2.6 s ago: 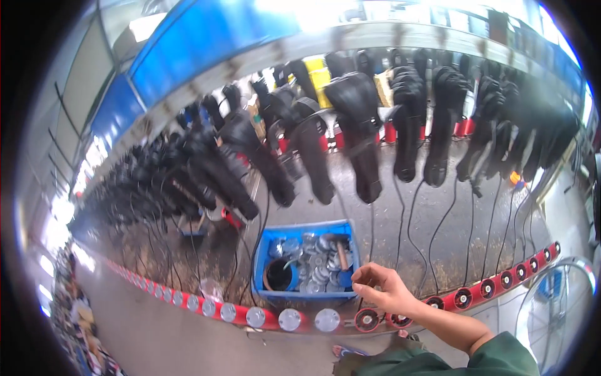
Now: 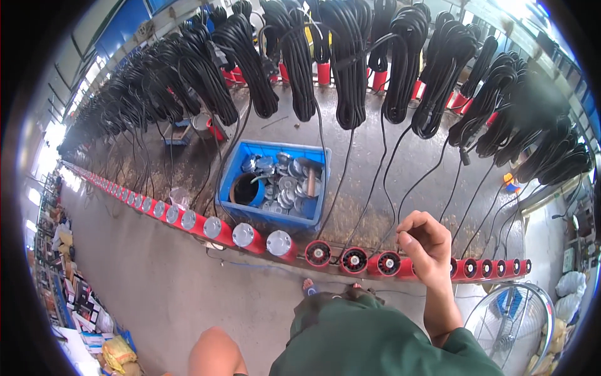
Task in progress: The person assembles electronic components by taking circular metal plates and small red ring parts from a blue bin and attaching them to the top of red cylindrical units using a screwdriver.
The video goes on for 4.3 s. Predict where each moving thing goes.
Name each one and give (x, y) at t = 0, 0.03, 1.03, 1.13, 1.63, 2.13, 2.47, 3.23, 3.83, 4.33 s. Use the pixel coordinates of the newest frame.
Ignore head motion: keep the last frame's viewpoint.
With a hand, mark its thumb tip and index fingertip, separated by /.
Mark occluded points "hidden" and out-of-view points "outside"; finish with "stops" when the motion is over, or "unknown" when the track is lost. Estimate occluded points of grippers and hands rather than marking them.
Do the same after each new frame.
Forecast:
blue plastic parts bin: (274, 184) (274, 184) (274, 184) (274, 184) (274, 184) (274, 184) (278, 187) (466, 191) (461, 197) (450, 211)
bunch of black power cords: (376, 183) (376, 183) (376, 183) (376, 183) (354, 180) (364, 226) (356, 229) (356, 193) (347, 184) (347, 184)
right hand: (399, 237)/(399, 232) (399, 237)/(399, 233) (416, 211)/(415, 208) (406, 203)/(418, 197) (353, 179)/(351, 176) (344, 211)/(340, 179) (334, 212)/(329, 190) (489, 222)/(491, 214) (471, 233)/(471, 223) (416, 237)/(416, 231)

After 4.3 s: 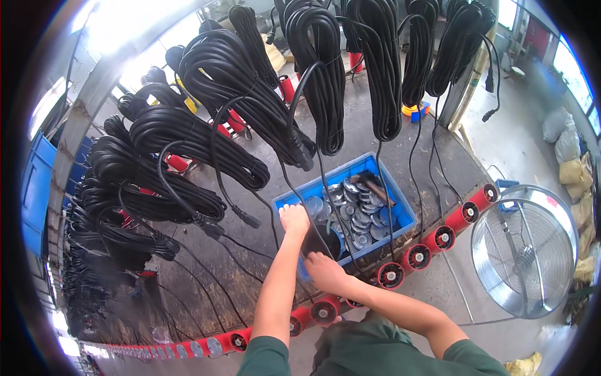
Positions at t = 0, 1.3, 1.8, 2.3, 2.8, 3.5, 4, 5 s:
round silver metal cover plate: hidden (287, 294) (286, 304) (272, 317) (254, 353) (232, 372) (236, 370) (246, 340)
left hand: (301, 213)/(298, 212) (271, 294)/(277, 275) (291, 318)/(278, 286) (280, 324)/(256, 307) (255, 359)/(247, 340) (230, 374)/(225, 364) (234, 372)/(229, 362) (252, 352)/(226, 343)
right hand: (314, 274)/(311, 268) (297, 269)/(297, 264) (292, 288)/(291, 280) (323, 253)/(326, 249) (345, 236)/(344, 230) (250, 343)/(237, 337) (251, 343)/(239, 336) (248, 336)/(250, 330)

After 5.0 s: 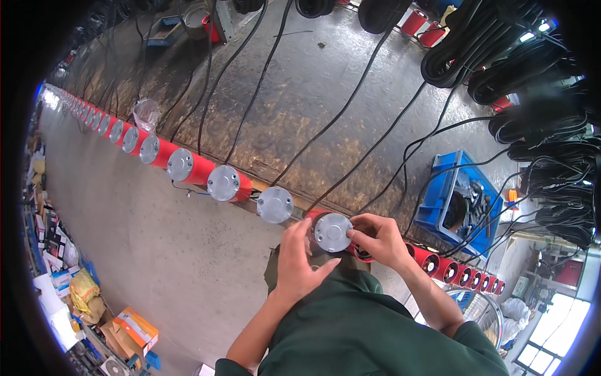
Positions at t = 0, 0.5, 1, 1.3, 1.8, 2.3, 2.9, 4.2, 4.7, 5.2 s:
left hand: (335, 256)/(305, 217) (339, 249)/(312, 211) (336, 247)/(316, 212) (336, 246)/(317, 213) (336, 246)/(318, 216) (335, 246)/(319, 215) (342, 240)/(315, 212) (288, 228)/(269, 221) (444, 177)/(442, 169) (448, 171)/(445, 167)
right hand: (350, 232)/(349, 224) (347, 231)/(346, 223) (348, 235)/(343, 221) (348, 235)/(342, 222) (348, 233)/(341, 222) (345, 218)/(343, 211) (327, 203)/(323, 204) (464, 207)/(468, 202) (434, 205)/(431, 204) (436, 215)/(435, 211)

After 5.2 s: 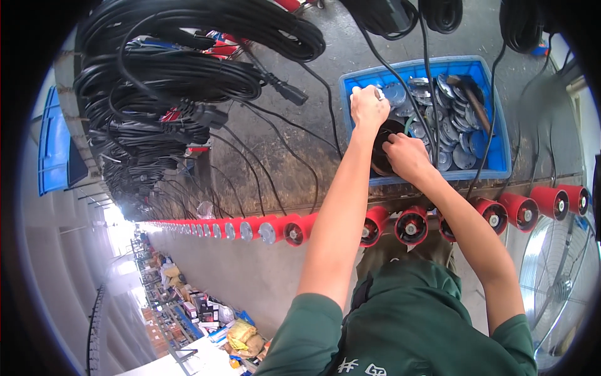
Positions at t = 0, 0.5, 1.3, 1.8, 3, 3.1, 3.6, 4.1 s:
round silver metal cover plate: (377, 95) (359, 155) (326, 218) (319, 225) (301, 241) (302, 239) (290, 243) (284, 256)
left hand: (381, 98)/(375, 98) (374, 158)/(346, 142) (327, 233)/(324, 191) (325, 240)/(300, 208) (306, 237)/(289, 218) (305, 234)/(289, 217) (298, 238)/(280, 221) (278, 249)/(285, 241)
right hand: (393, 155)/(390, 152) (391, 134)/(392, 130) (328, 204)/(323, 195) (337, 238)/(346, 231) (405, 138)/(410, 135) (380, 154)/(384, 152) (309, 230)/(301, 223) (312, 232)/(300, 221)

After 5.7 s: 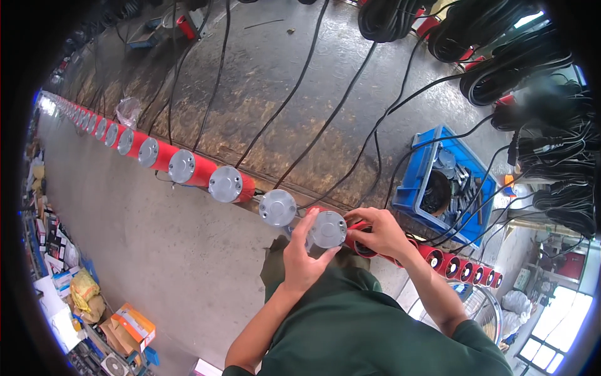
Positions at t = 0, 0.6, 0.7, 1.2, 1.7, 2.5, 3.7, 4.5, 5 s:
round silver metal cover plate: (328, 229) (327, 229) (328, 229) (328, 229) (327, 228) (332, 239) (315, 224) (336, 227) (340, 226)
dark metal pliers: hidden hidden hidden hidden hidden hidden (456, 198) (372, 218) (384, 234)
left hand: (337, 248)/(311, 214) (333, 246)/(316, 218) (333, 247)/(321, 222) (334, 246)/(325, 225) (337, 246)/(305, 217) (341, 245)/(319, 213) (327, 250)/(297, 229) (351, 237)/(327, 208) (353, 236)/(329, 208)
right hand: (350, 231)/(347, 217) (346, 232)/(343, 220) (347, 231)/(343, 219) (348, 231)/(343, 221) (323, 200)/(326, 193) (324, 210)/(318, 204) (451, 199)/(448, 199) (403, 221)/(375, 203) (409, 256)/(408, 238)

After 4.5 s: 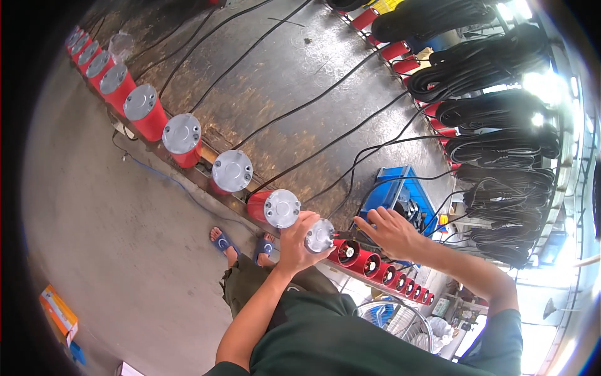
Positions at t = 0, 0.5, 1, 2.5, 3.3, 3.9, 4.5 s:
dark metal pliers: (351, 232) (358, 247) (357, 253) (342, 235) (341, 233) (341, 243) (336, 243)
right hand: (377, 238)/(359, 219) (382, 267)/(378, 252) (383, 264)/(382, 256) (370, 235)/(356, 223) (369, 255)/(363, 239) (371, 247)/(364, 232) (358, 272)/(359, 267)

